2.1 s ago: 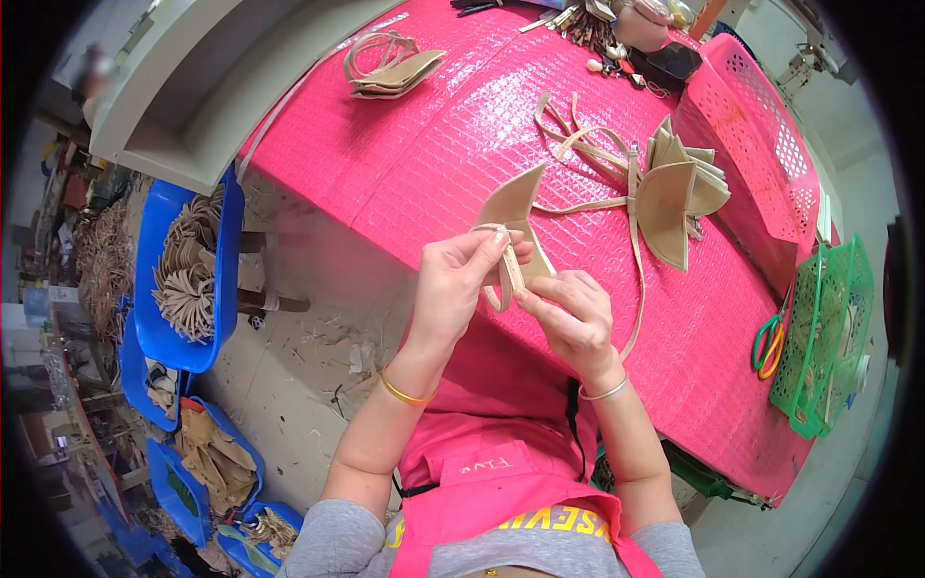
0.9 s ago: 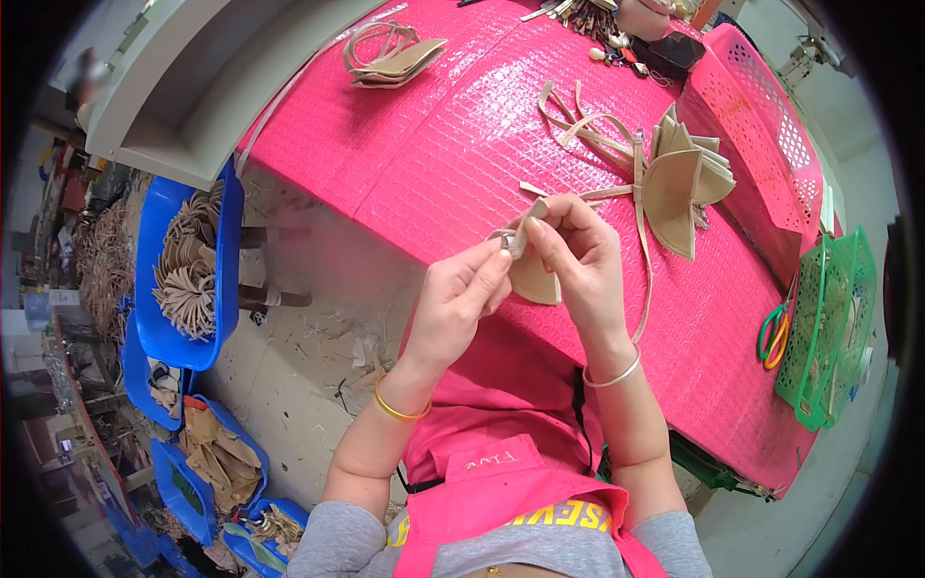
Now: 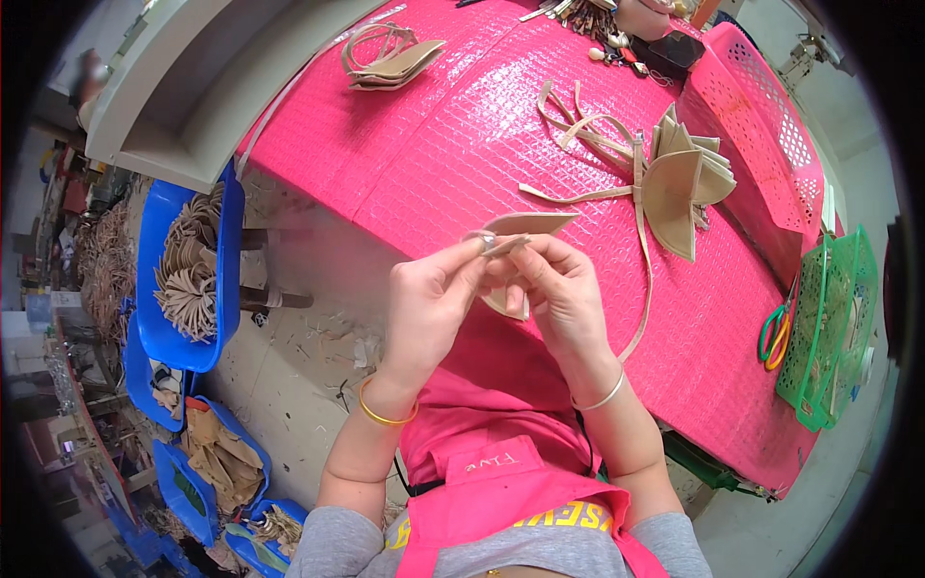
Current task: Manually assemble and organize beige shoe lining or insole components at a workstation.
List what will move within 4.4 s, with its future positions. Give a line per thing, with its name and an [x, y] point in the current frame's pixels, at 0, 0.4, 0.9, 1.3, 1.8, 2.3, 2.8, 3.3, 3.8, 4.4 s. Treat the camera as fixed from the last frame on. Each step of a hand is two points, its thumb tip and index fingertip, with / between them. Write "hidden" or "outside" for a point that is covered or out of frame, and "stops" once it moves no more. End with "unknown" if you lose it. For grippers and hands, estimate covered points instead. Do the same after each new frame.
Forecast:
beige heel piece with buckle strap: [515, 253] [507, 248] [504, 243] [428, 103] [434, 71] [433, 49] stops
beige heel piece with buckle strap: [669, 199] [669, 199] [669, 199] [669, 199] [669, 199] [676, 206] [621, 266] [590, 231] [562, 229] [569, 220]
stack of beige heel pieces with buckled loops: [393, 62] [393, 62] [393, 62] [393, 62] [397, 80] [429, 57] stops
left hand: [486, 260]/[488, 230] [497, 272]/[499, 252] [500, 274]/[503, 258] [384, 86]/[372, 48] [424, 147]/[411, 127] [580, 220]/[578, 216] [590, 218]/[578, 167] [520, 167]/[511, 142] [506, 193]/[523, 190] [504, 216]/[496, 169]
right hand: [524, 246]/[505, 245] [529, 262]/[537, 279] [518, 234]/[507, 232] [476, 81]/[474, 81] [448, 82]/[441, 57] [649, 271]/[657, 258] [591, 357]/[591, 327] [667, 337]/[675, 334] [534, 217]/[533, 219] [517, 227]/[512, 214]

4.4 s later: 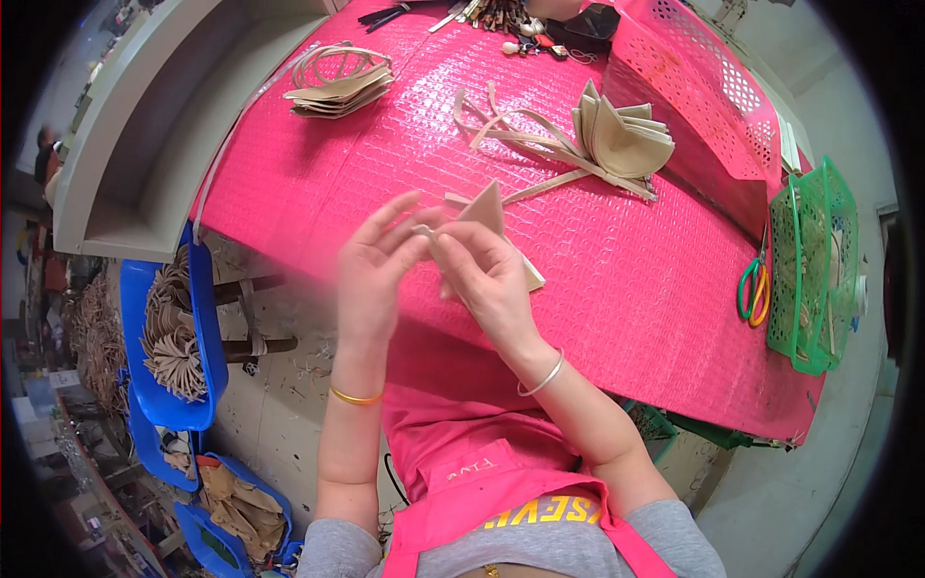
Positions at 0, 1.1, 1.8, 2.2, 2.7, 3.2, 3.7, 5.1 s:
beige heel piece with buckle strap: [488, 231] [451, 230] [442, 236] [433, 253] [437, 260] [432, 270] [345, 104] [370, 109]
stack of beige heel pieces with buckled loops: [340, 92] [340, 92] [340, 92] [340, 92] [340, 92] [340, 92] [344, 98] [361, 96]
stack of beige heel pieces with loose straps: [623, 139] [623, 139] [623, 139] [623, 139] [623, 139] [623, 139] [623, 139] [603, 189]
left hand: [427, 240]/[414, 194] [423, 249]/[446, 243] [431, 254]/[450, 250] [426, 274]/[437, 253] [417, 273]/[419, 253] [415, 254]/[415, 239] [318, 83]/[308, 93] [552, 142]/[546, 124]
right hand: [443, 247]/[438, 235] [461, 314]/[449, 299] [459, 314]/[446, 304] [448, 241]/[437, 245] [445, 259]/[457, 272] [450, 214]/[453, 201] [377, 101]/[388, 77] [612, 118]/[608, 102]

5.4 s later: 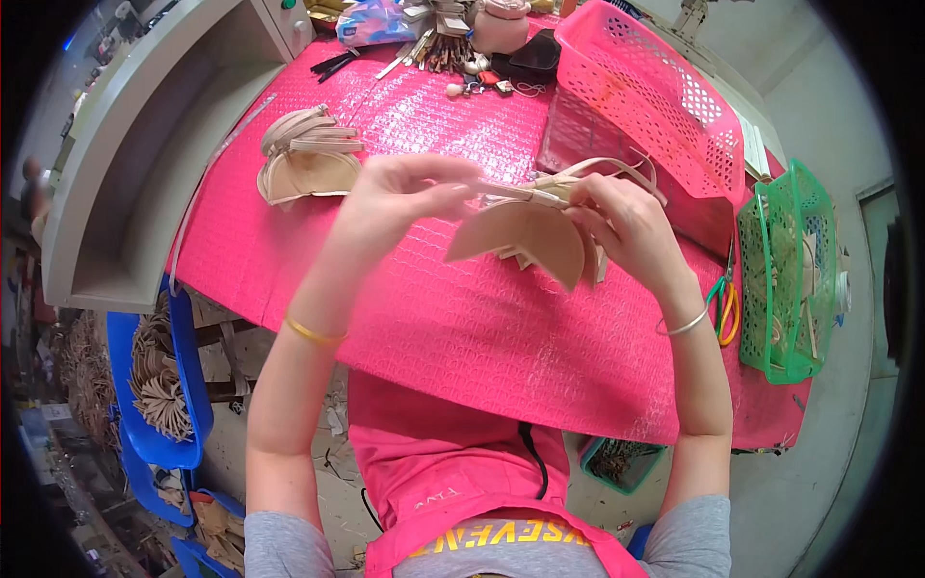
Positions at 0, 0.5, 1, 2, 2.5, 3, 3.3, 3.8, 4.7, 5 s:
beige heel piece with buckle strap: [520, 231] [487, 287] [472, 452] [397, 347] [386, 353] [379, 349] [388, 330] [393, 317] [378, 324] [346, 319]
beige heel piece with buckle strap: hidden [537, 296] [496, 331] stops
left hand: [469, 190]/[478, 172] [383, 246]/[386, 225] [461, 412]/[500, 408] [378, 295]/[372, 274] [370, 317]/[380, 286] [369, 295]/[372, 277] [348, 292]/[344, 273] [427, 318]/[445, 302] [396, 328]/[420, 322] [395, 337]/[402, 310]
right hand: [578, 213]/[584, 201] [571, 310]/[577, 298] [523, 443]/[504, 426] [407, 321]/[404, 317] [398, 311]/[394, 311] [386, 314]/[383, 314] [406, 304]/[395, 302] [444, 321]/[428, 300] [420, 298]/[422, 300] [420, 323]/[419, 334]

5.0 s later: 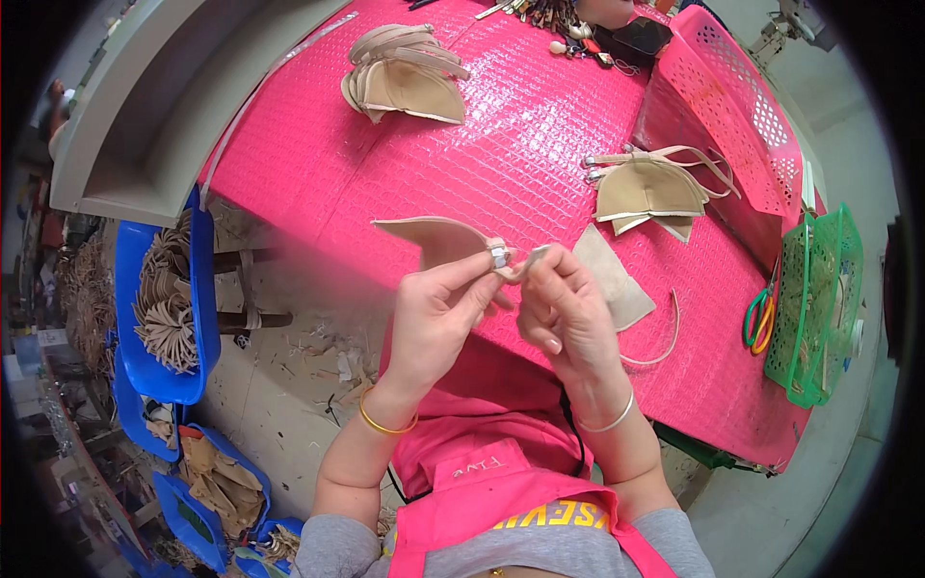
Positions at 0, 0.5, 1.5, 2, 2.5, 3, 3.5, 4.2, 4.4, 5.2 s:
beige heel piece with buckle strap: [451, 249] [476, 245] [427, 110] [428, 123] stops
beige heel piece with buckle strap: [611, 282] [611, 282] [611, 282] [635, 339] [528, 309] [522, 311] [509, 308] [499, 252] [531, 252] [515, 255]
left hand: [499, 279]/[507, 251] [493, 271]/[501, 247] [400, 119]/[375, 92] [582, 310]/[600, 279] [506, 222]/[498, 226] [507, 229]/[518, 236] [512, 258]/[523, 243] [521, 252]/[535, 250] [543, 261]/[564, 255] [539, 262]/[554, 255]
right hand: [541, 265]/[536, 278] [520, 271]/[529, 281] [592, 306]/[600, 275] [634, 337]/[636, 303] [657, 405]/[645, 388] [536, 286]/[526, 285] [518, 261]/[504, 261] [570, 262]/[570, 249] [560, 267]/[555, 247] [555, 350]/[550, 335]

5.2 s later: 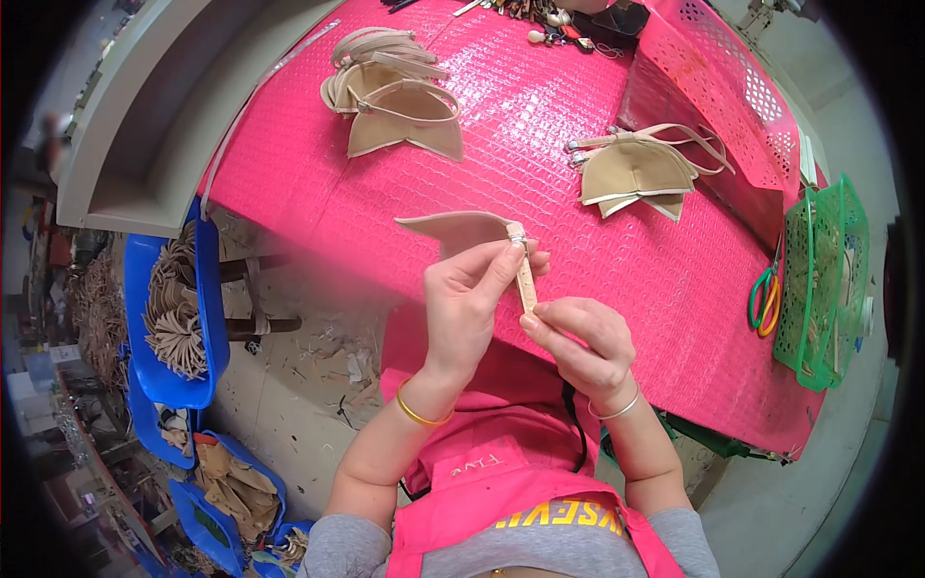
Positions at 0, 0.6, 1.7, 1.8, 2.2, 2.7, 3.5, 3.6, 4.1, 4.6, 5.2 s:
beige heel piece with buckle strap: [474, 238] [490, 256] [437, 265] [431, 253] [438, 231] [440, 239] [437, 114] [442, 86] [442, 73] stops
beige heel piece with buckle strap: [636, 169] [636, 169] [636, 169] [636, 169] [636, 169] [636, 169] [636, 169] [636, 169] [617, 193] [494, 286] [499, 286]
stack of beige heel pieces with buckled loops: [377, 71] [377, 71] [377, 71] [377, 71] [377, 71] [377, 71] [377, 71] [380, 55] [372, 49] stops
left hand: [514, 248]/[531, 240] [501, 268]/[535, 286] [483, 290]/[497, 273] [480, 286]/[487, 263] [477, 273]/[480, 242] [490, 273]/[488, 257] [408, 109]/[380, 107] [419, 87]/[388, 89] [585, 210]/[585, 175] [481, 231]/[484, 229] [486, 222]/[499, 219]
right hand: [538, 337]/[529, 320] [536, 236]/[536, 244] [508, 255]/[505, 253] [505, 266]/[499, 263] [500, 266]/[512, 286] [501, 258]/[501, 262] [501, 211]/[500, 194] [503, 212]/[500, 194] [623, 186]/[624, 172] [647, 360]/[630, 342] [532, 262]/[520, 257]

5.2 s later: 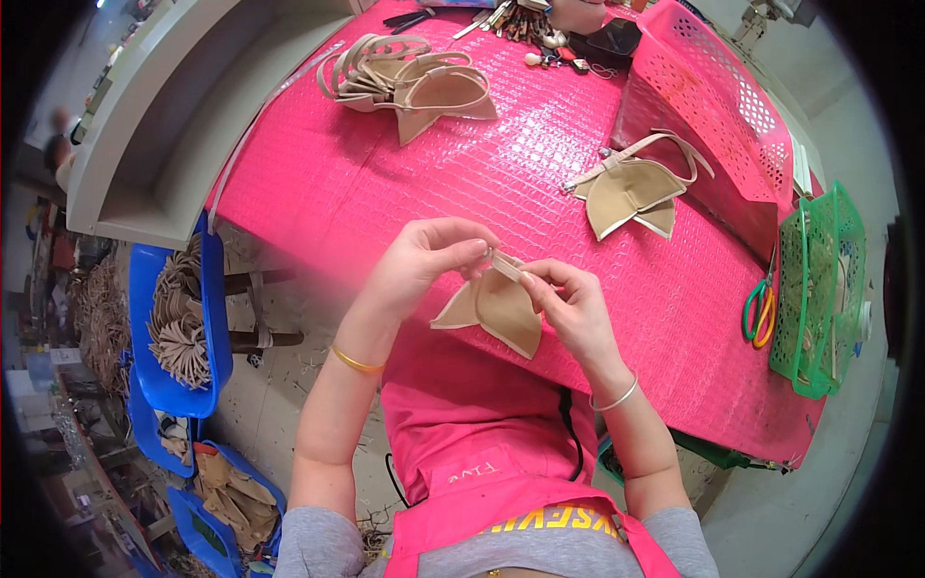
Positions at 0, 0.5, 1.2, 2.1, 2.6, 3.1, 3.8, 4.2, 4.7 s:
beige heel piece with buckle strap: [493, 303] [489, 302] [482, 297] [506, 264] [493, 271] [497, 269] [485, 250] [494, 264] [441, 118]
left hand: [479, 243]/[492, 240] [476, 252]/[487, 246] [476, 254]/[485, 235] [532, 259]/[557, 261] [522, 260]/[538, 254] [521, 282]/[531, 260] [514, 277]/[517, 261] [512, 284]/[511, 269] [429, 136]/[392, 113]
right hand: [524, 280]/[513, 276] [515, 273]/[504, 274] [500, 265]/[492, 270] [561, 311]/[543, 290] [543, 336]/[526, 316] [552, 245]/[546, 252] [541, 274]/[547, 284] [516, 225]/[511, 233] [619, 173]/[608, 152]

